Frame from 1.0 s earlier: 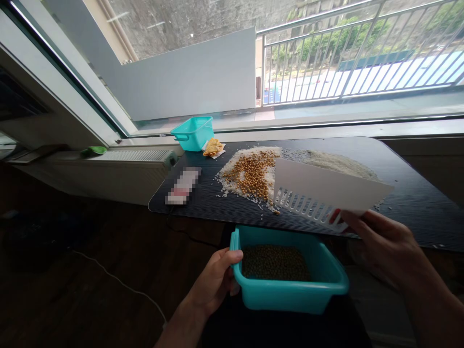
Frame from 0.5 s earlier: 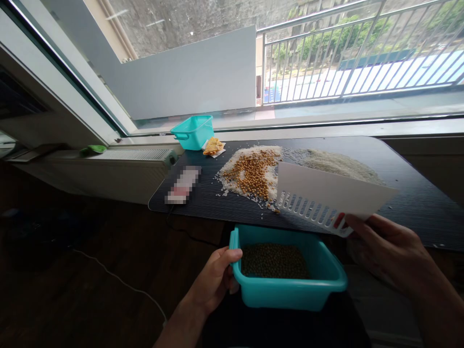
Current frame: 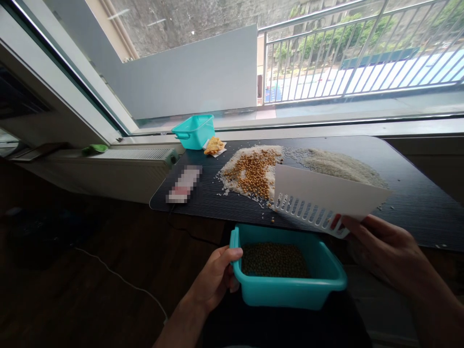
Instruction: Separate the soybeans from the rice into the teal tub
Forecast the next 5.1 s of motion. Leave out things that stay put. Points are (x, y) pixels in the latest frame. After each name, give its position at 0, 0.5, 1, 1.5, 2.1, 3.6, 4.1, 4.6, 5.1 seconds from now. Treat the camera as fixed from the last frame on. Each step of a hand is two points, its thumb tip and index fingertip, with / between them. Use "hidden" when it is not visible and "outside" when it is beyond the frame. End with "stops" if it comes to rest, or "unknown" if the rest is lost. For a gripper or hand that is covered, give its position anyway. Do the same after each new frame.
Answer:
teal tub of green beans: (286, 268) (285, 265) (282, 261) (279, 262) (280, 263) (275, 260) stops
white slotted plastic scraper: (325, 200) (323, 209) (304, 206) (313, 200) (322, 194) (313, 196) (298, 199) (329, 187) (322, 182)
right hand: (342, 219)/(335, 219) (344, 231)/(338, 223) (323, 227)/(316, 227) unknown

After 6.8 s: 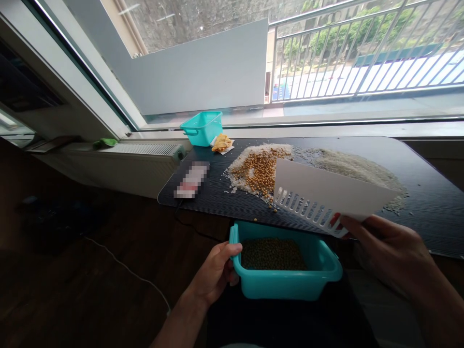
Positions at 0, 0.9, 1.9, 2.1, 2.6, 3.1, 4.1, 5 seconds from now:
teal tub of green beans: (284, 261) (283, 259) (280, 260) (280, 260) (283, 260) (256, 254) (283, 266) (285, 264)
white slotted plastic scraper: (327, 197) (295, 205) (308, 185) (305, 188) (302, 193) (264, 195) (308, 203) (322, 200)
left hand: (242, 243)/(233, 261) (241, 243)/(232, 260) (238, 242)/(228, 259) (238, 242)/(230, 260) (240, 243)/(231, 260) (218, 238)/(208, 257) (236, 243)/(227, 260) (238, 245)/(229, 260)
right hand: (340, 217)/(334, 217) (313, 227)/(304, 223) (317, 206)/(313, 206) (315, 208)/(313, 209) (313, 212)/(310, 214) (279, 211)/(276, 213) (322, 223)/(318, 221) (333, 221)/(330, 219)

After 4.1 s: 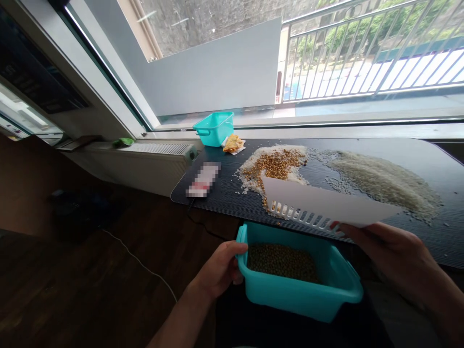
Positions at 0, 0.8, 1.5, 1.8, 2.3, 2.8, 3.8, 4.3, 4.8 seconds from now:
teal tub of green beans: (297, 272) (300, 270) (299, 270) (299, 270) (300, 270) (289, 265) (284, 263) (251, 250) (278, 261)
white slotted plastic scraper: (326, 208) (342, 205) (342, 213) (337, 210) (342, 214) (326, 205) (316, 215) (274, 204) (303, 206)
left hand: (248, 245)/(239, 261) (250, 246)/(240, 261) (251, 246)/(240, 262) (251, 246)/(240, 262) (251, 245)/(242, 261) (245, 244)/(236, 261) (241, 242)/(232, 261) (215, 239)/(206, 256) (234, 243)/(224, 261)
right hand: (342, 229)/(336, 227) (354, 228)/(351, 226) (357, 241)/(351, 234) (353, 238)/(345, 229) (360, 244)/(352, 235) (342, 230)/(334, 226) (337, 237)/(328, 231) (295, 222)/(290, 222) unknown

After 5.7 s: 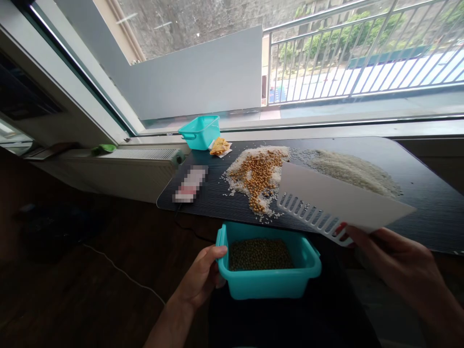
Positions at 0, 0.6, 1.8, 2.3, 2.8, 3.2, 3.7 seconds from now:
white slotted plastic scraper: (336, 203) (321, 189) (334, 175) (313, 174) (317, 180) (317, 190) (317, 192)
right hand: (342, 230)/(338, 226) (328, 211)/(324, 210) (345, 193)/(342, 198) (323, 191)/(323, 197) (328, 200)/(325, 202) (329, 210)/(327, 209) (327, 215)/(325, 214)

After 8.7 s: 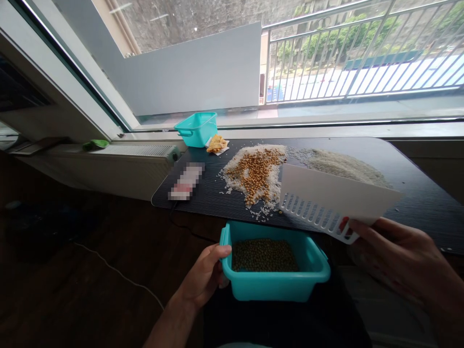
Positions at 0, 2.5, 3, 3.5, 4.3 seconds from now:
white slotted plastic scraper: hidden (320, 194) (319, 197) (318, 201) (305, 199)

